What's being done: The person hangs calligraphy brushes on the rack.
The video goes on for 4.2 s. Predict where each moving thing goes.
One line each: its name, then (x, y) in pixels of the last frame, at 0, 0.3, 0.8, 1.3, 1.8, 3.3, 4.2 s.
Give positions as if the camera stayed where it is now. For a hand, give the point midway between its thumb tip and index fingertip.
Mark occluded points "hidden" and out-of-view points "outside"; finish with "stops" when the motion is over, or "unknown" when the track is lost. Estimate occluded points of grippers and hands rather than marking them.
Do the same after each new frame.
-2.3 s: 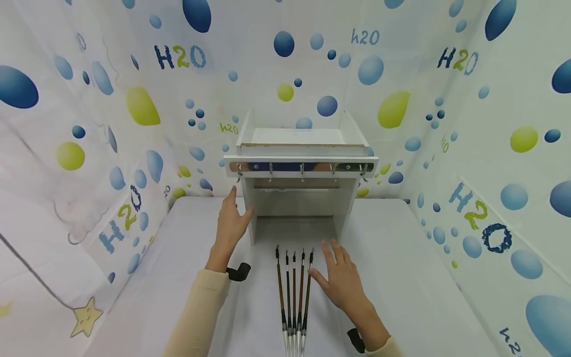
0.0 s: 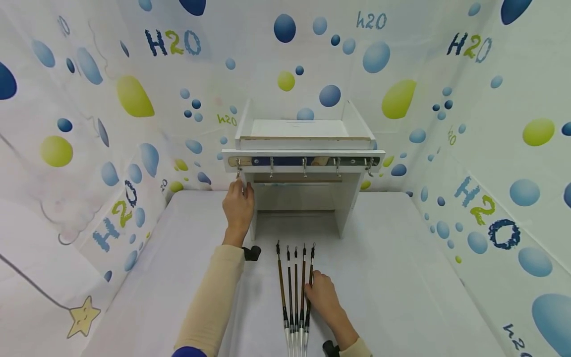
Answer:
brown calligraphy brush with black ends: (309, 297) (310, 295) (317, 286) (329, 266) (349, 242) (358, 228) (358, 211)
right hand: (303, 281) (305, 279) (312, 267) (324, 252) (344, 232) (352, 221) (349, 213)

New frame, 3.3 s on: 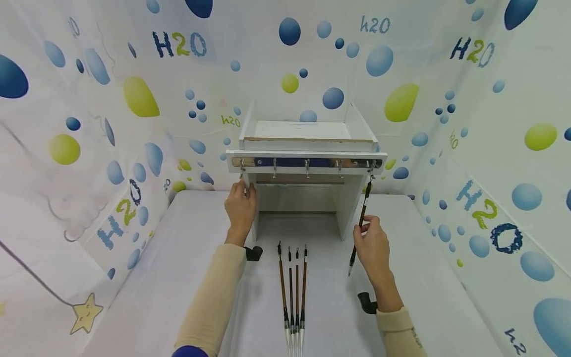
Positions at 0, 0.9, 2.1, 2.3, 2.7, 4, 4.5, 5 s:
brown calligraphy brush with black ends: (360, 229) (359, 213) stops
right hand: (354, 222) (351, 215) (354, 208) (352, 208) (336, 219) (300, 268) (298, 277) (298, 280)

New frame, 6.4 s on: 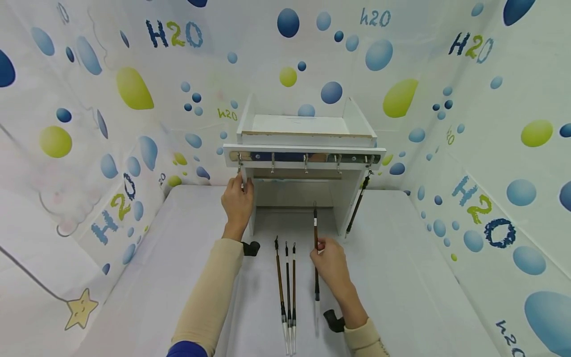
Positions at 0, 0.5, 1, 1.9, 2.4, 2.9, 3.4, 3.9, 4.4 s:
reddish-brown calligraphy brush: (317, 270) (321, 254) (328, 243) (334, 229) (333, 227) (334, 219) (331, 212) stops
right hand: (309, 246) (314, 237) (323, 229) (329, 219) (328, 217) (327, 215) (325, 209) stops

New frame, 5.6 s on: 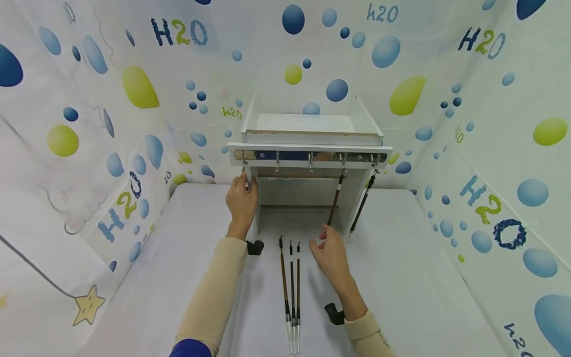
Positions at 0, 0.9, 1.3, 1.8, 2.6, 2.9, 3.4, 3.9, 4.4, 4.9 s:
brown calligraphy brush with white label: (298, 295) (298, 295) (298, 295) (299, 294) (299, 294) (301, 292) (303, 283) (306, 274) (309, 262) (310, 248)
right hand: (309, 234) (295, 271) (293, 278) (292, 278) (292, 280) (294, 275) (296, 266) (298, 255) (301, 246) (304, 237)

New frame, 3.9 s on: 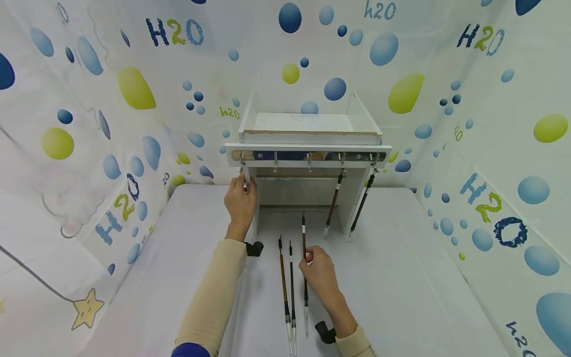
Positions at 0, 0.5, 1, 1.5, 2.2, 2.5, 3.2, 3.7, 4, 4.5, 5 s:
brown calligraphy brush with white label: (305, 275) (308, 262) (309, 249) (310, 236) (309, 228) (310, 226) (310, 223) (308, 218) (307, 213) (307, 208) (306, 208)
right hand: (297, 256) (300, 246) (303, 237) (303, 229) (303, 221) (303, 220) (304, 218) (302, 216) (301, 214) (300, 209) (299, 209)

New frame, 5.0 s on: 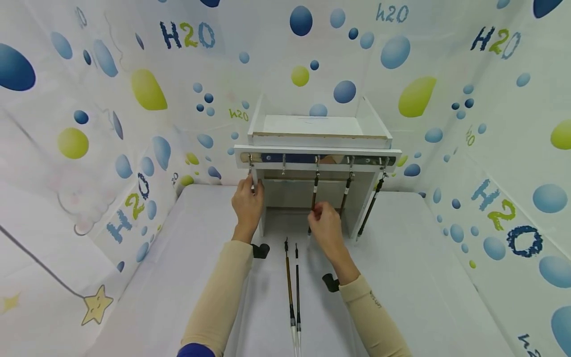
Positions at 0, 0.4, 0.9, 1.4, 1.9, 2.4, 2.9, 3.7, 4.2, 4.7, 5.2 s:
black calligraphy brush: (298, 297) (298, 297) (298, 297) (298, 297) (298, 297) (298, 298) (299, 297) (300, 289) (301, 282) (299, 267) (297, 251)
right hand: (306, 212) (306, 211) (303, 237) (295, 260) (293, 271) (292, 276) (292, 278) (291, 265) (291, 254) (289, 241) (288, 227)

